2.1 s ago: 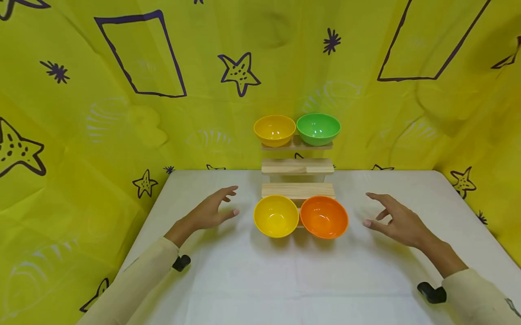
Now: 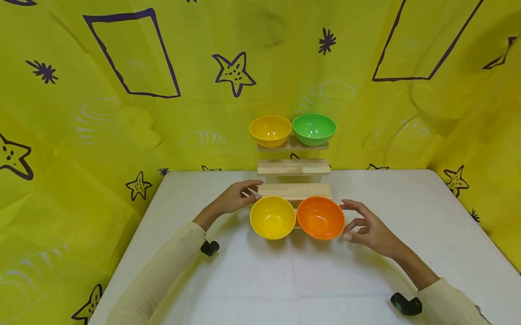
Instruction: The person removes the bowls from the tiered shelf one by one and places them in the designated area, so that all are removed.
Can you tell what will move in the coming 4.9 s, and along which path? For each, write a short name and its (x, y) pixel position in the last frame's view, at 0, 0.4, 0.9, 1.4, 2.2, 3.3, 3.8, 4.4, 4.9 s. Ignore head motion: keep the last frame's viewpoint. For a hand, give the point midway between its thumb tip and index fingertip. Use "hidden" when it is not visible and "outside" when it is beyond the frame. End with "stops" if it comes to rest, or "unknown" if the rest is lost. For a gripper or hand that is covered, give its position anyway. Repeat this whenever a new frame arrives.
orange plastic bowl: (321, 218) (321, 218) (321, 218) (321, 218) (321, 218) (324, 217) (330, 218) (337, 225) (338, 234)
right hand: (347, 219) (343, 218) (339, 219) (334, 219) (331, 219) (333, 219) (340, 219) (348, 226) (349, 234)

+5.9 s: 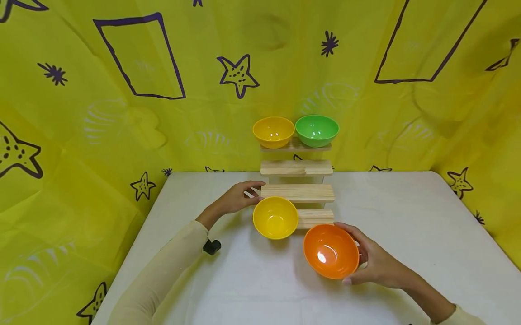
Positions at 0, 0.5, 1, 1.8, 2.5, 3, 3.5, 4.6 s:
orange plastic bowl: (331, 251) (323, 260) (312, 267) (299, 274) (283, 281) (268, 283) (257, 279) (230, 282)
right hand: (343, 251) (334, 259) (324, 265) (310, 272) (294, 278) (279, 279) (268, 276) (239, 278)

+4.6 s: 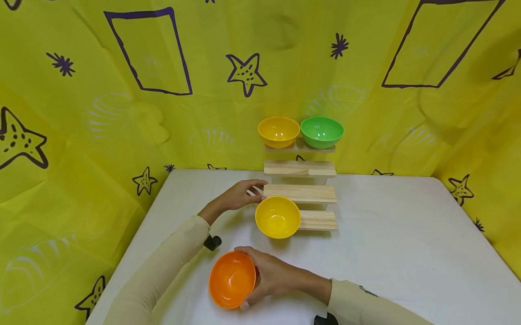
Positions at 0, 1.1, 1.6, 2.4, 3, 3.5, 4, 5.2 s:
right hand: (241, 277) (243, 278) (245, 276) (262, 278) (286, 278) (303, 245) (313, 226) (293, 219)

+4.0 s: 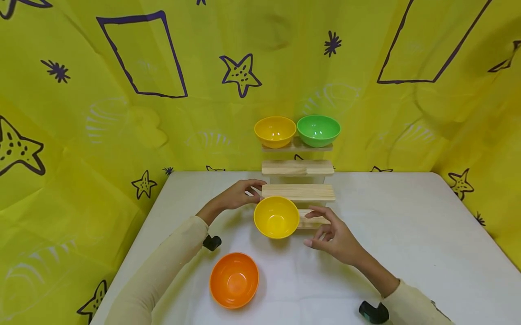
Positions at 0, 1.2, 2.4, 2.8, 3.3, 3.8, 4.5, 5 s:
yellow plastic bowl: (277, 218) (277, 218) (279, 219) (283, 225) (291, 232) (294, 238) (295, 243) (295, 246)
right hand: (312, 225) (291, 218) (286, 220) (291, 226) (301, 233) (305, 239) (305, 245) (305, 247)

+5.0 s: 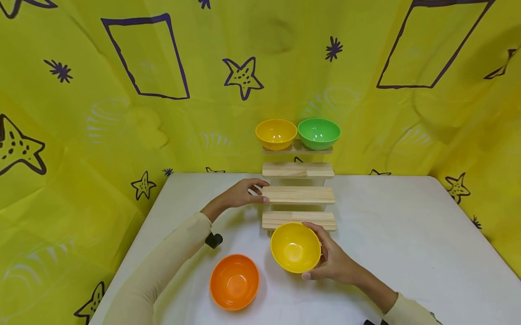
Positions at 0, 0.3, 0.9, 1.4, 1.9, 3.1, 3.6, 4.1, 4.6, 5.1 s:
yellow plastic bowl: (296, 247) (295, 251) (291, 263) (291, 273) (289, 277) stops
right hand: (306, 248) (306, 251) (303, 263) (301, 271) (300, 275) (299, 277) (305, 268) (322, 237) (342, 197) (350, 169)

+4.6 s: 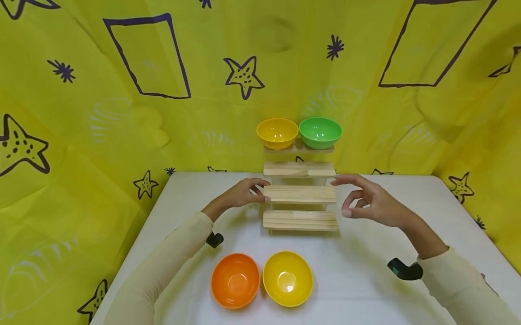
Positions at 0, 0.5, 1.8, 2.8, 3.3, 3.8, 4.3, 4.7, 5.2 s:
green plastic bowl: (321, 132) (321, 132) (321, 132) (320, 132) (321, 133) (324, 133) (329, 138) (334, 145) (341, 159)
right hand: (343, 197) (351, 168) (344, 130) (332, 129) (330, 130) (335, 131) (340, 138) (346, 147) (353, 161)

